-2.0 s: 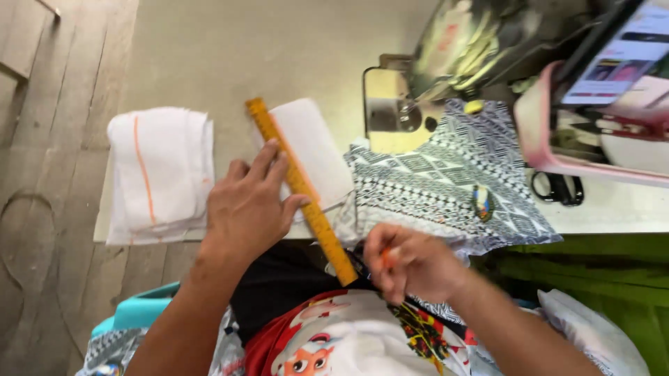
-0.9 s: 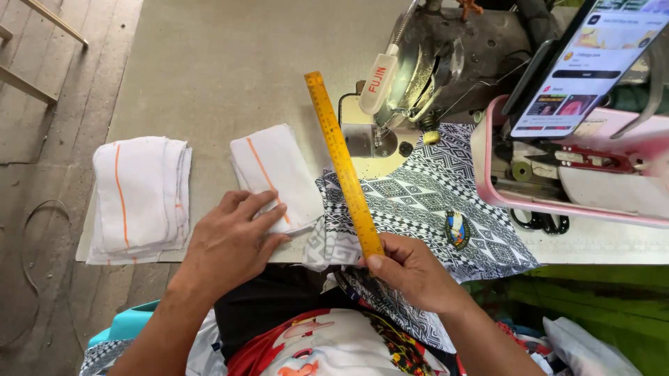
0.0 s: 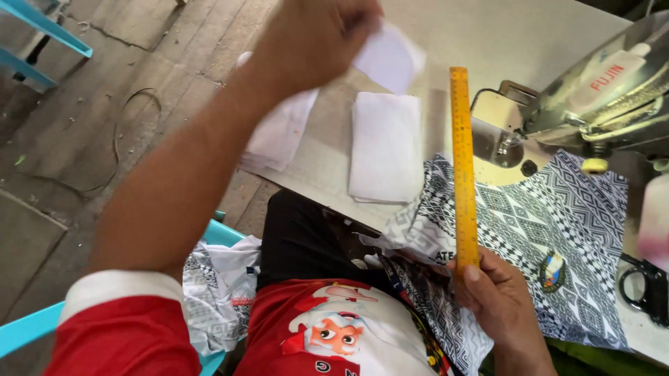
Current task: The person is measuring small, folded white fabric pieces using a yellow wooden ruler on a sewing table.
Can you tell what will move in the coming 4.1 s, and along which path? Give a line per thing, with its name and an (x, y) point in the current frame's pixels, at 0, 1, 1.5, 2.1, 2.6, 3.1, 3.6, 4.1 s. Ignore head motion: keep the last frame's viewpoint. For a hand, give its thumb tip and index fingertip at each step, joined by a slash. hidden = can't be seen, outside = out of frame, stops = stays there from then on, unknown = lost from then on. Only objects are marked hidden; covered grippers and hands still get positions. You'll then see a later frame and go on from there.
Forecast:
yellow wooden ruler: (463, 172) (442, 174) (437, 172) (391, 179) (386, 176) (382, 174) stops
white fabric piece: (385, 54) (262, 103) stops
left hand: (355, 41)/(349, 58) (351, 182)/(362, 183) (371, 184)/(381, 180) (365, 167)/(373, 151) (370, 173)/(377, 143) (367, 163)/(367, 130) stops
right hand: (468, 270)/(447, 275) (450, 279)/(428, 275) (447, 278)/(425, 275) (398, 273)/(382, 277) (404, 209)/(419, 154) (378, 206)/(388, 121) stops

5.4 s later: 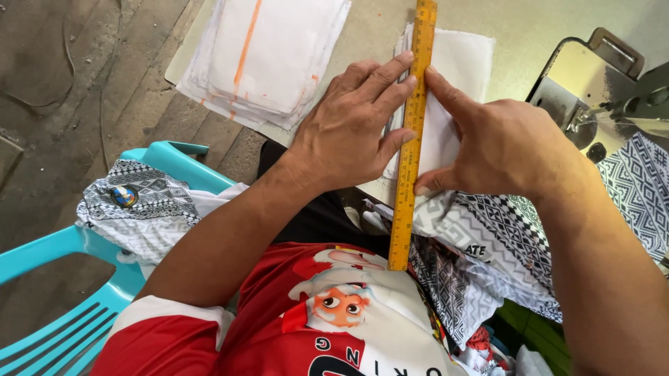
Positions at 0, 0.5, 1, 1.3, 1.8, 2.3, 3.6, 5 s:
orange tailor's chalk: hidden hidden hidden hidden hidden (468, 138) (426, 160) hidden
left hand: (411, 133)/(414, 78) (414, 136)/(412, 79) (411, 141)/(414, 77) (417, 143)/(421, 74) (412, 148)/(421, 74) (408, 145)/(419, 75) (413, 150)/(409, 82) (399, 134)/(401, 99)
right hand: (417, 194)/(429, 69) (417, 190)/(429, 67) (412, 189)/(427, 65) (409, 187)/(425, 67) (408, 189)/(424, 65) (445, 149)/(440, 83) (428, 166)/(420, 151) (434, 38)/(426, 41)

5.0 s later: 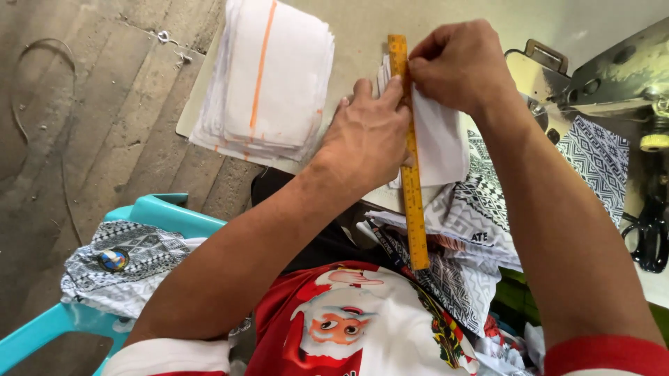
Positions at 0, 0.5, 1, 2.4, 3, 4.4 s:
yellow wooden ruler: (409, 153) (407, 156) (411, 156) (497, 171) (497, 177) (435, 154)
white fabric piece: (431, 123) (431, 123) (431, 123) (432, 117) outside (296, 78)
left hand: (404, 149)/(398, 119) (405, 153)/(405, 105) (417, 156)/(410, 97) (419, 162)/(422, 168) outside (416, 168)/(423, 151)
right hand: (418, 66)/(411, 69) (416, 112)/(416, 116) (466, 282)/(451, 275) (516, 271)/(484, 267) (516, 279)/(485, 272) (460, 266)/(435, 256)

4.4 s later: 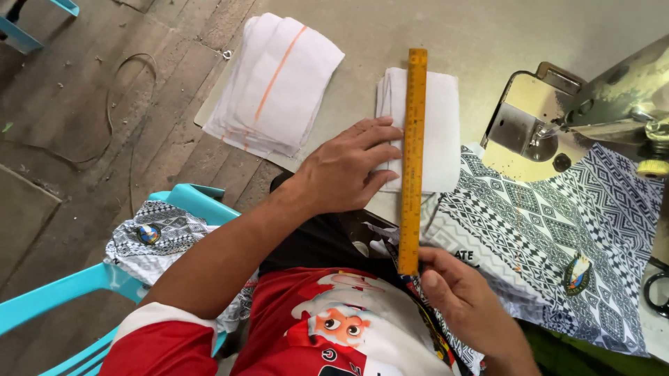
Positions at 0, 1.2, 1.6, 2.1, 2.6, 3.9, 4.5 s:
yellow wooden ruler: (413, 162) (404, 147) (403, 148) stops
left hand: (391, 173)/(399, 157) (392, 165)/(398, 128) (392, 163)/(399, 125) (391, 163)/(403, 122) (389, 163)/(403, 112) (401, 172)/(406, 121) (402, 168)/(405, 124)
right hand: (427, 276)/(410, 266) (395, 199)/(417, 108) (397, 200)/(414, 109) (396, 198)/(410, 108) (398, 200)/(413, 109) (400, 202)/(408, 107) (444, 126)/(432, 105)

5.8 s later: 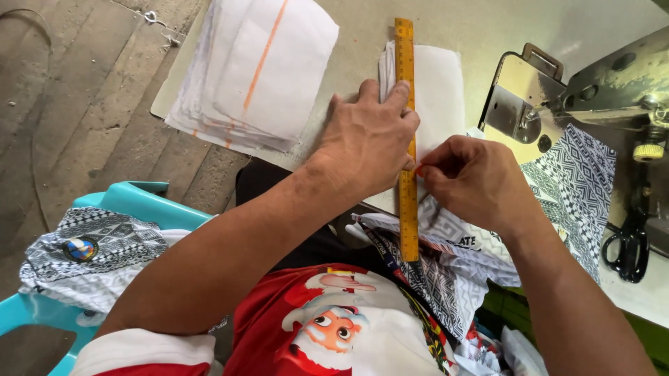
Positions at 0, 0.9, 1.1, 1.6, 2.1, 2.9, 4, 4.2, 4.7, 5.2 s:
yellow wooden ruler: (407, 140) (407, 138) (406, 140) (406, 142) (409, 144) (525, 136) (476, 168) (480, 161) (500, 175) (503, 173)
orange tailor's chalk: (419, 171) hidden hidden hidden (526, 271) hidden hidden hidden hidden hidden
white fabric piece: (431, 110) (431, 110) (431, 110) (431, 110) (431, 110) (428, 110) (309, 46) (297, 59) stops
left hand: (409, 160)/(401, 120) (396, 147)/(400, 122) (404, 154)/(405, 120) (410, 163)/(401, 120) (408, 160)/(410, 109) (439, 184)/(449, 156) (285, 82)/(288, 81) (366, 159)/(367, 154) (426, 159)/(449, 158) (420, 152)/(446, 156)
right hand: (425, 176)/(425, 168) (421, 120)/(421, 121) (424, 61)/(416, 63) (420, 70)/(417, 71) (512, 263)/(510, 266) (507, 269)/(480, 273) (492, 277)/(463, 279) (496, 279)/(470, 280) (514, 288)/(483, 288) (517, 290)/(485, 290)

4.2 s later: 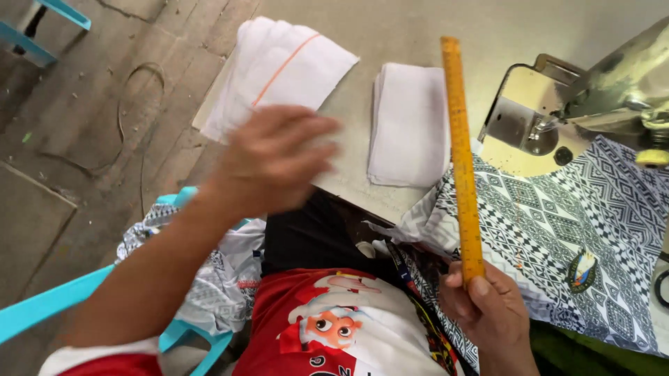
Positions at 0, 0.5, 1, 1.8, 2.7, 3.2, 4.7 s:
yellow wooden ruler: (462, 164) (489, 179) (491, 177) (482, 185) (470, 177) (428, 161) (397, 137)
white fabric piece: (412, 125) (412, 125) (417, 117) (423, 117) (416, 115) stops
left hand: (331, 154)/(332, 150) (409, 161)/(432, 161) (406, 156)/(433, 160) (444, 151)/(428, 159) (446, 178)/(446, 157) (403, 153)/(406, 138) (382, 154)/(383, 116)
right hand: (476, 284)/(450, 283) (498, 296)/(469, 295) (500, 298)/(469, 297) (494, 297)/(463, 296) (484, 291)/(452, 290) (437, 269)/(411, 273) (393, 186)/(410, 94)

